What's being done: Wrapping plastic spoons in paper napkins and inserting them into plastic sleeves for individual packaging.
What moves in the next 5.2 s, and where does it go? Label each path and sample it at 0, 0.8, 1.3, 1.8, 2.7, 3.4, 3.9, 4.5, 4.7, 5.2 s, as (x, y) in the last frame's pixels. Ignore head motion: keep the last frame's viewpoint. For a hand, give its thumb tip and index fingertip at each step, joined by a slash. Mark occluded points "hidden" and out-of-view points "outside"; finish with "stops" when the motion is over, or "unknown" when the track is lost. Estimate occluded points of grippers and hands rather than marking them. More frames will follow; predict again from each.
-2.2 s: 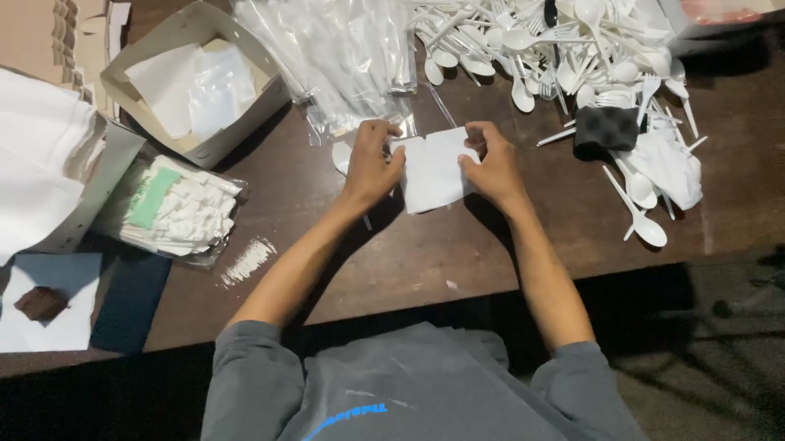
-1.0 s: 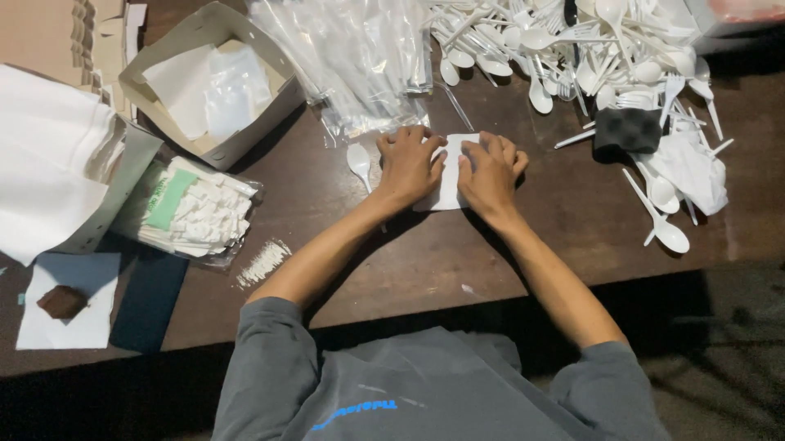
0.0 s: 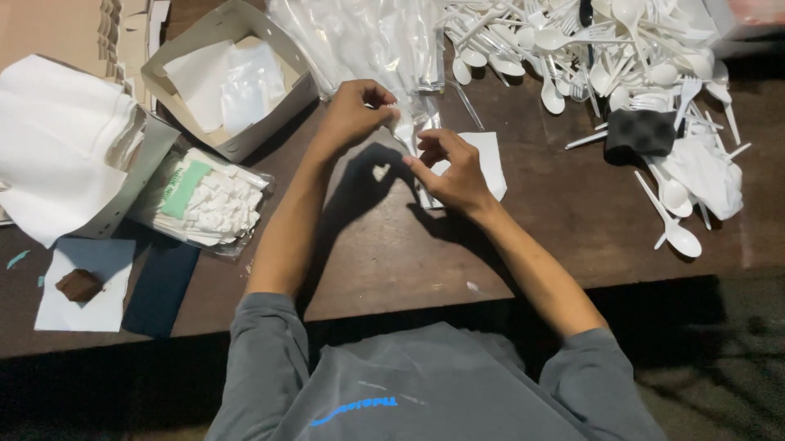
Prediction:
white paper napkin: (483, 162) (483, 162) (483, 162) (483, 162) (462, 168) (447, 178) (451, 178) (459, 174) (457, 172) (461, 164)
white plastic spoon: (412, 149) (462, 158) (459, 158) (462, 158) (459, 159) hidden hidden hidden hidden hidden
left hand: (389, 112)/(393, 102) (438, 139)/(433, 130) (435, 142)/(433, 133) (441, 146)/(436, 131) (441, 147)/(434, 132) (441, 146)/(431, 143) (445, 165)/(453, 154) (446, 162)/(450, 154) (448, 161)/(454, 144) (447, 162)/(450, 144)
right hand: (408, 159)/(419, 135) (473, 171)/(470, 164) (471, 172)/(468, 169) (473, 165)/(474, 158) (477, 153)/(476, 126) (454, 179)/(447, 176) (456, 181)/(449, 176) (463, 165)/(466, 158) stops

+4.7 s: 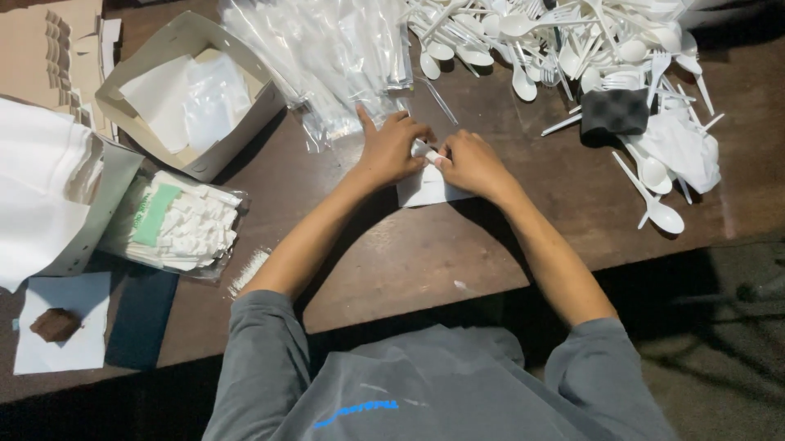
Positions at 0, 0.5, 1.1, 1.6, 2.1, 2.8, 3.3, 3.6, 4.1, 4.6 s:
white paper napkin: (427, 179) (428, 174) (431, 162) (432, 157) (425, 150) (419, 159) (418, 157) (428, 152) (415, 144) (419, 135)
left hand: (425, 161)/(429, 143) (424, 162)/(425, 143) (430, 154)/(429, 123) (415, 142)/(422, 125) (404, 147)/(406, 123) (416, 150)/(424, 134) (413, 152)/(423, 135) (423, 149)/(422, 146) (420, 127)/(415, 141) (417, 144)/(417, 122)
right hand: (440, 161)/(445, 160) (439, 163)/(447, 159) (440, 142)/(439, 138) (453, 136)/(445, 126) (451, 133)/(438, 123) (439, 142)/(430, 137) (433, 139)/(429, 135) (434, 135)/(431, 128) (435, 137)/(431, 126) (442, 135)/(442, 136)

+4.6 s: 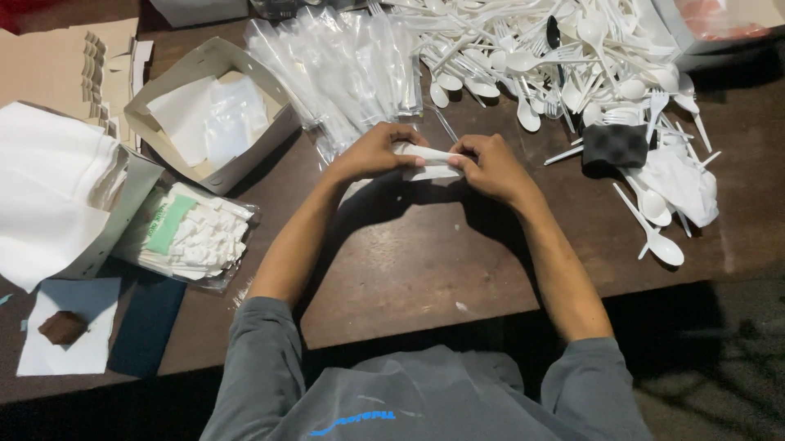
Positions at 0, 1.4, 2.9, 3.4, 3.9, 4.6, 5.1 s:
white paper napkin: (432, 162) (435, 187) (416, 187) stops
clear plastic sleeve: hidden hidden (342, 165) (315, 149) (306, 140) (327, 142) (325, 137)
left hand: (426, 168)/(427, 148) (424, 182)/(422, 164) (325, 164)/(319, 166) (305, 135)/(289, 119) (298, 105)/(297, 106) (318, 132)/(314, 112) (322, 140)/(319, 114)
right hand: (450, 161)/(451, 162) (456, 191)/(457, 187) (356, 161)/(359, 150) (316, 130)/(314, 109) (306, 106)/(306, 95) (337, 80)/(336, 92) (322, 108)/(320, 95)

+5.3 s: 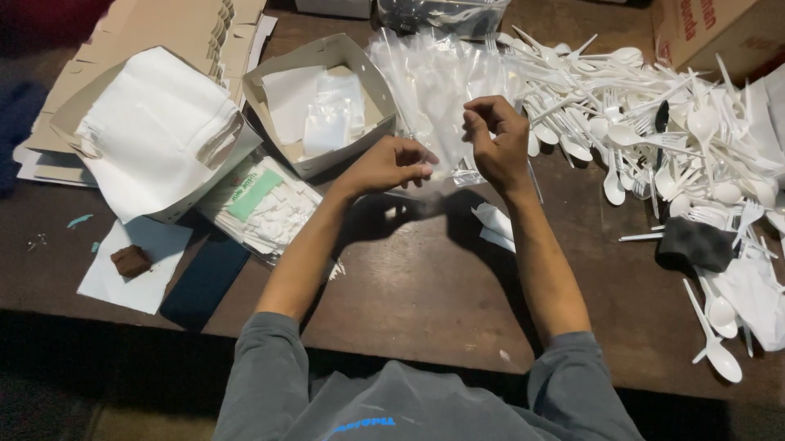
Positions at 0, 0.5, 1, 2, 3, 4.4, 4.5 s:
white paper napkin: (498, 227) (498, 227) (498, 227) (498, 227) (524, 229) (576, 104) (573, 106)
clear plastic sleeve: (446, 149) (457, 132) (466, 127) (460, 171) (475, 172) (475, 181) (472, 180)
left hand: (433, 173)/(435, 164) (426, 161)/(421, 149) (424, 159)/(418, 142) (484, 138)/(482, 132) (490, 137)/(495, 114) (503, 155)/(503, 116) (504, 154)/(506, 113)
right hand: (469, 109)/(465, 107) (498, 98)/(497, 101) (515, 96)/(513, 101) (540, 154)/(541, 154) (505, 211)/(510, 201) (596, 90)/(607, 90) (586, 95)/(601, 91)

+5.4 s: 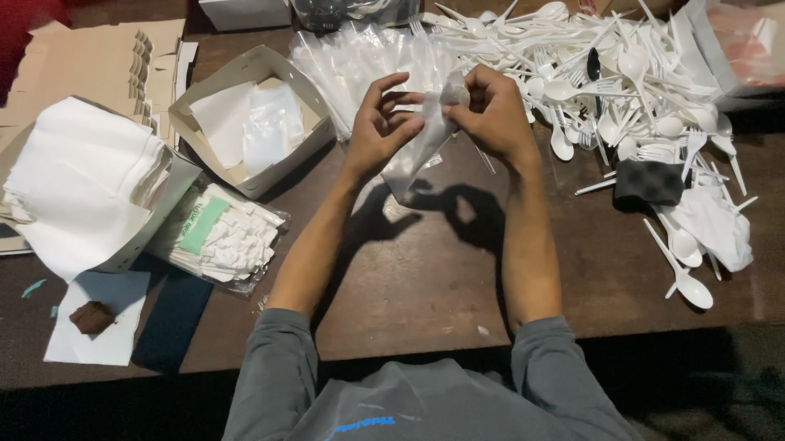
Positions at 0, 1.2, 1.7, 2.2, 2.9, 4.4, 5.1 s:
white paper napkin: (429, 132) (406, 152) (402, 159) (415, 156) (458, 174) (454, 222) (454, 222)
clear plastic sleeve: (417, 152) (402, 156) (399, 162) (413, 161) (460, 180) (453, 224) (453, 224)
left hand: (421, 121)/(408, 79) (428, 136)/(425, 119) (427, 133)/(422, 118) (417, 114)/(416, 114) (436, 120)/(435, 117) (215, 203)/(221, 193) (214, 203)/(223, 193)
right hand: (446, 110)/(459, 100) (439, 119)/(440, 116) (434, 117)/(438, 121) (442, 103)/(445, 104) (459, 150)/(463, 110) (254, 243)/(242, 214) (250, 232)/(248, 228)

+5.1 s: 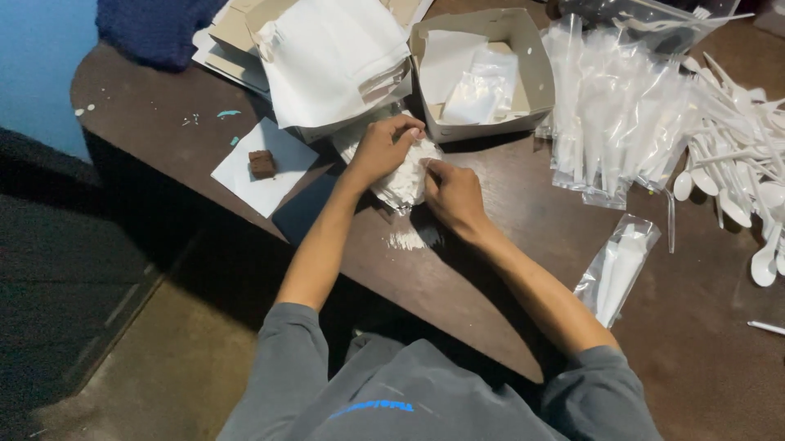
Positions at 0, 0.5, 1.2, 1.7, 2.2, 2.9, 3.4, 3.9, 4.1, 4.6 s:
white paper napkin: (619, 272) (619, 272) (619, 272) (619, 272) (619, 272) (636, 282) (640, 274) (648, 255) (652, 258) (654, 264)
clear plastic sleeve: (617, 272) (617, 272) (617, 272) (617, 272) (617, 272) (631, 280) (637, 276) (644, 259) (648, 261) (649, 266)
paper-wrapped toothpick: hidden (460, 175) (583, 169) (555, 182) (611, 214) (674, 207) (688, 188) (688, 177) (688, 186) (678, 206)
paper-wrapped toothpick: hidden hidden (585, 171) (462, 139) (475, 147) (494, 158) stops
left hand: (415, 131)/(427, 127) (420, 129)/(428, 122) (579, 181)/(584, 164) (459, 144)/(460, 135) (531, 140)/(533, 138) (677, 208)/(689, 193) (688, 190)/(688, 187) (692, 177)/(699, 156) (690, 188)/(723, 150) (685, 191)/(718, 178)
right hand: (426, 172)/(421, 167) (478, 175)/(484, 179) (583, 174)/(594, 150) (572, 179)/(571, 158) (635, 208)/(639, 186) (640, 253)/(670, 285) (637, 245)/(650, 248) (645, 238)/(675, 214) (646, 239)/(678, 215) (650, 238)/(687, 216)

